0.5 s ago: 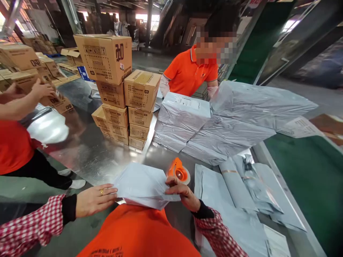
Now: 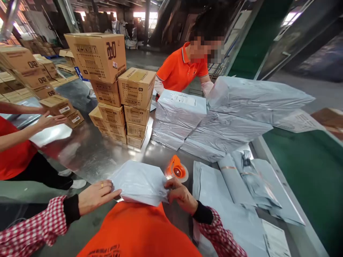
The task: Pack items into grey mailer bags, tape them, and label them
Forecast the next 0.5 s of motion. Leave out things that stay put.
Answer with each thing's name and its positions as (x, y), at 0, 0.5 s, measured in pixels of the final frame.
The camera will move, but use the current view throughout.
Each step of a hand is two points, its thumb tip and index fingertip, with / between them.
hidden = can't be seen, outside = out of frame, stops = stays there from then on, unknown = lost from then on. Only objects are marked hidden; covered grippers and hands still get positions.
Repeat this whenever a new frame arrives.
right hand: (171, 194)/(169, 205) (166, 200)/(161, 185)

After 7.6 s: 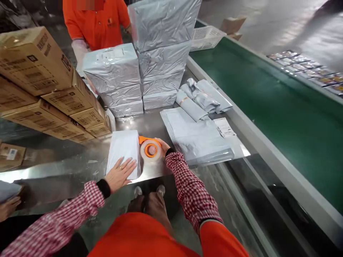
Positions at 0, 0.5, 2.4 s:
orange tape dispenser: (150, 148) (154, 190) (172, 172)
left hand: (130, 186)/(135, 168) (148, 162)/(143, 150) (103, 169)/(109, 171)
right hand: (155, 137)/(152, 140) (163, 179)/(156, 177) (172, 164)/(171, 158)

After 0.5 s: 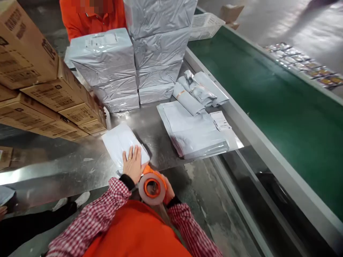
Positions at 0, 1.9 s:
grey mailer bag with a box inside: (125, 148) (116, 146)
orange tape dispenser: (152, 186) (170, 169)
left hand: (145, 160)/(140, 147) (99, 168)/(106, 170)
right hand: (161, 176)/(154, 174) (170, 161)/(169, 155)

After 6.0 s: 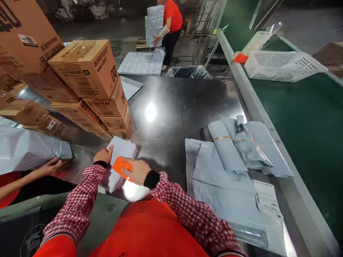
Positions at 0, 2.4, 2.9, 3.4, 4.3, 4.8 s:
grey mailer bag with a box inside: (119, 161) (149, 146) (174, 116) stops
orange tape dispenser: (126, 173) (173, 162) stops
white shipping label: (266, 198) (266, 198) (266, 198) (266, 198) (306, 221) outside
white label backing strip: (276, 234) (276, 234) (276, 234) (276, 234) (294, 247) (311, 243)
left hand: (113, 146)/(107, 153) (131, 158)/(132, 146) unknown
right hand: (126, 169)/(125, 160) (161, 147)/(154, 146) (217, 161)/(215, 160) (273, 190)/(273, 185) (319, 207)/(306, 207) unknown

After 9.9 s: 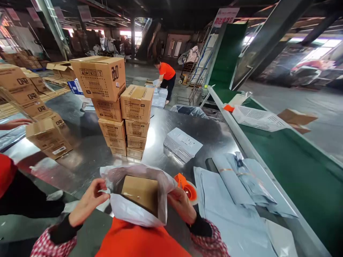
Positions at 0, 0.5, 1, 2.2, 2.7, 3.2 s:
left hand: (108, 193)/(105, 188) (144, 236)/(156, 228) (143, 219)/(151, 204) (108, 207)/(112, 211) (90, 202)/(94, 197) (136, 222)/(145, 214)
right hand: (165, 195)/(159, 193) (169, 188)/(171, 193) (162, 200)/(160, 185) (163, 203)/(164, 213) (172, 205)/(165, 205) (156, 223)/(151, 223)

